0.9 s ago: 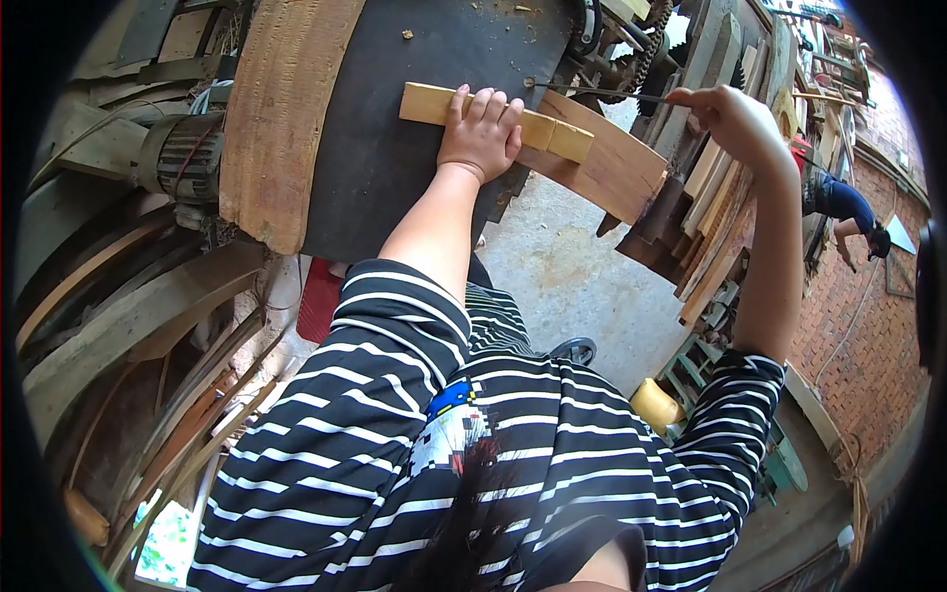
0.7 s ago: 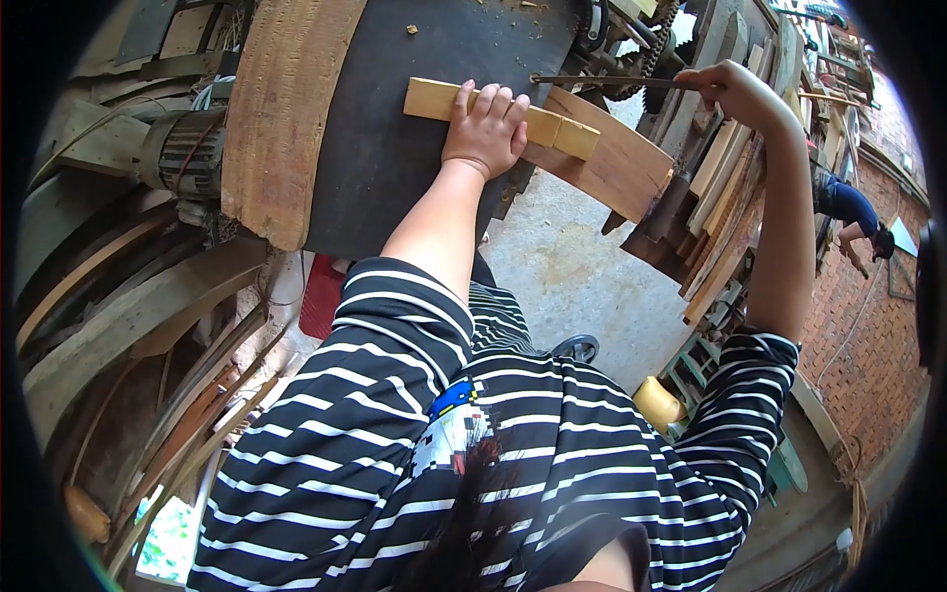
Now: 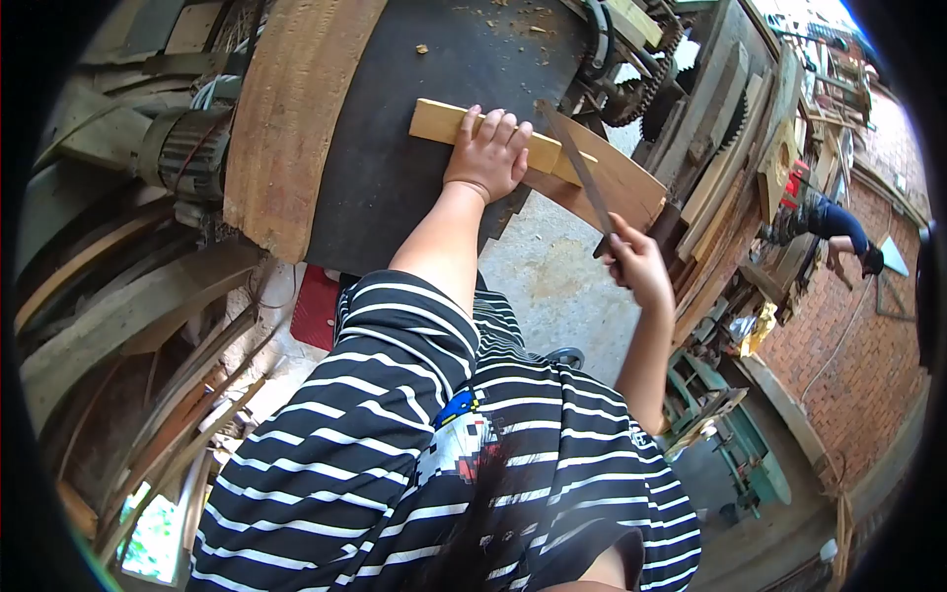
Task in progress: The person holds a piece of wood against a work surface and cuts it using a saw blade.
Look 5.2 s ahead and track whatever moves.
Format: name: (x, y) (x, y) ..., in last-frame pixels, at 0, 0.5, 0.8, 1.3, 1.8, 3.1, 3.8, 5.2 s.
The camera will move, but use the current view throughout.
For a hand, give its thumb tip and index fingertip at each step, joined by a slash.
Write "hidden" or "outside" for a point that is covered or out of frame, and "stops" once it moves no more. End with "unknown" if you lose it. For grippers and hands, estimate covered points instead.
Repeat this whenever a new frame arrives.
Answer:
thin metal saw blade: (579, 167) (585, 172) (567, 146) (548, 165) (526, 195) (521, 204) (534, 207) (545, 211)
short yellowish wood strip: (506, 141) (507, 142) (508, 143) (511, 144) (515, 144) (519, 138) (522, 140) (540, 158)
right hand: (612, 237)/(607, 217) (568, 246)/(590, 221) (541, 217)/(540, 214) (521, 229)/(524, 228) (500, 258)/(502, 257) (499, 270)/(500, 265) (514, 268)/(512, 271) (516, 273)/(524, 269)

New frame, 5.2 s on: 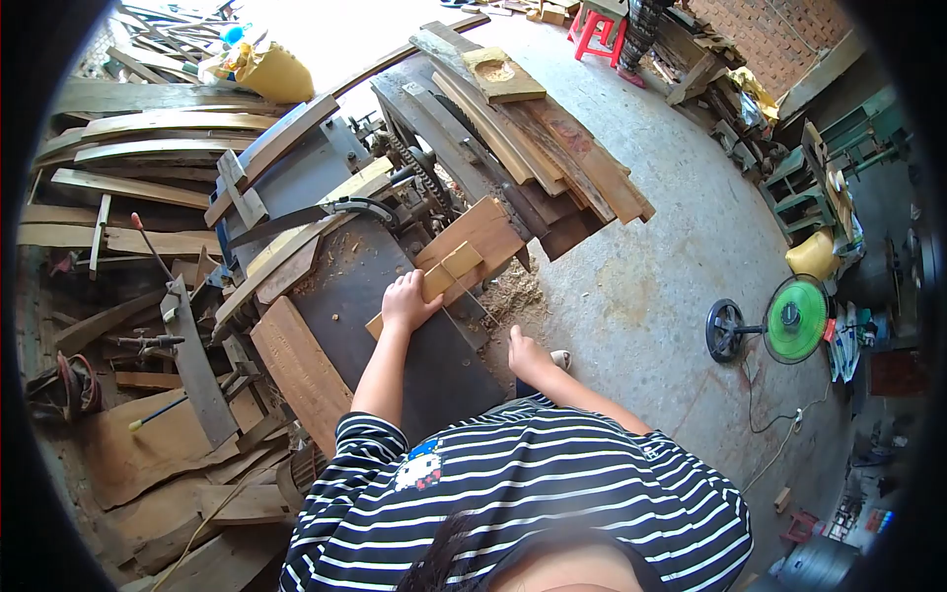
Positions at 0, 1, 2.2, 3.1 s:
thin metal saw blade: (473, 297) (463, 288) (511, 316) (521, 336)
right hand: (509, 341)/(515, 333) (485, 317)/(493, 313) (541, 364)/(548, 361) (548, 385)/(554, 382)

